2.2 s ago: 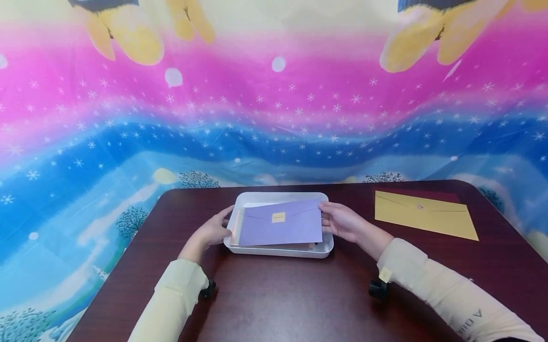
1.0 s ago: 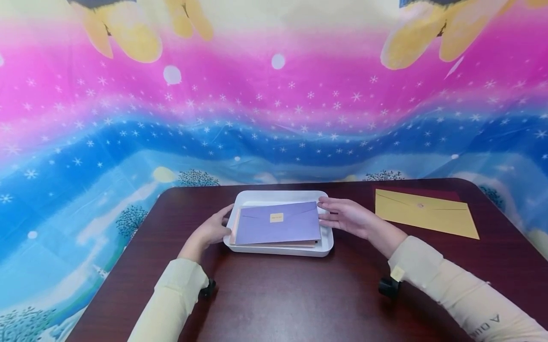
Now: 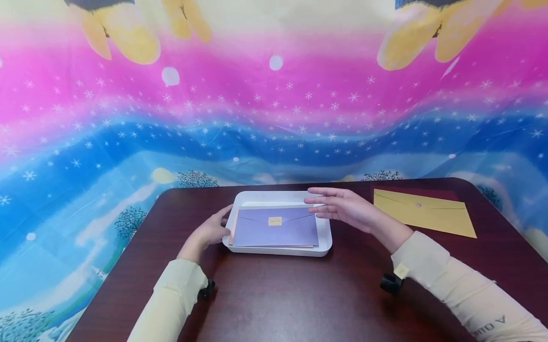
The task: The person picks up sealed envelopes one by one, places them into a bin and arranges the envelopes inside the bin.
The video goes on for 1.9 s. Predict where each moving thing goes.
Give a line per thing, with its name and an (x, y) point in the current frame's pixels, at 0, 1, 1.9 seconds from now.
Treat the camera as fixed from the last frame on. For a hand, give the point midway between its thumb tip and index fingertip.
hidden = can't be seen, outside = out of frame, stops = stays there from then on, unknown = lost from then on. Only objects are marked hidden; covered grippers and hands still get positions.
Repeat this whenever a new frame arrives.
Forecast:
right hand: (316, 196) (363, 188) (429, 190)

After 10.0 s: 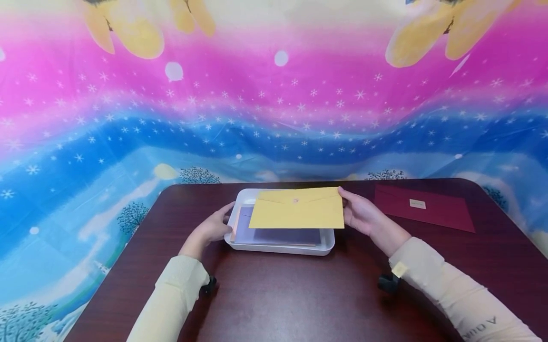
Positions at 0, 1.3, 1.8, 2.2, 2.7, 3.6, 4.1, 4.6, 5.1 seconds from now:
yellow envelope: (297, 209) (278, 221) (279, 221) (277, 226) stops
right hand: (338, 190) (320, 203) (326, 203) (329, 202) (330, 196) (370, 182) (397, 186) (418, 189) (433, 193)

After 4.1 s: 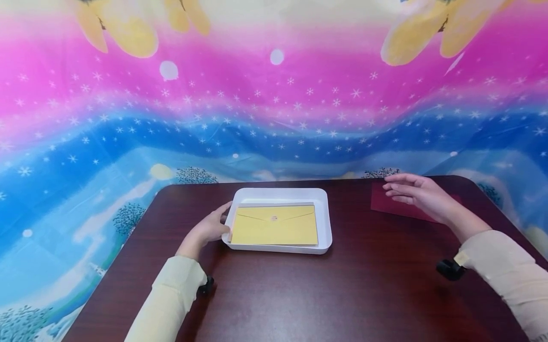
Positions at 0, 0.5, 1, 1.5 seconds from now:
right hand: (393, 184) (414, 186) (429, 191) (433, 207)

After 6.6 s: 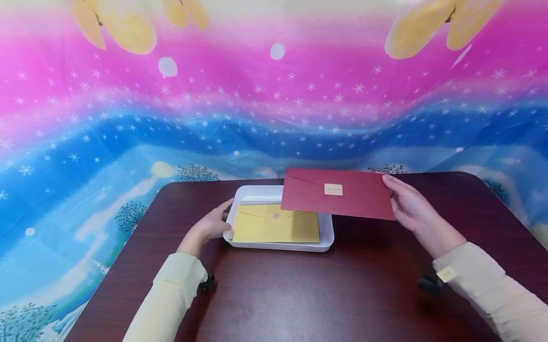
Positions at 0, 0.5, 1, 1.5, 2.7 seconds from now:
dark red envelope: (337, 194) (303, 205) (288, 212) (281, 215) (277, 224)
right hand: (384, 178) (349, 186) (331, 193) (323, 196) unknown

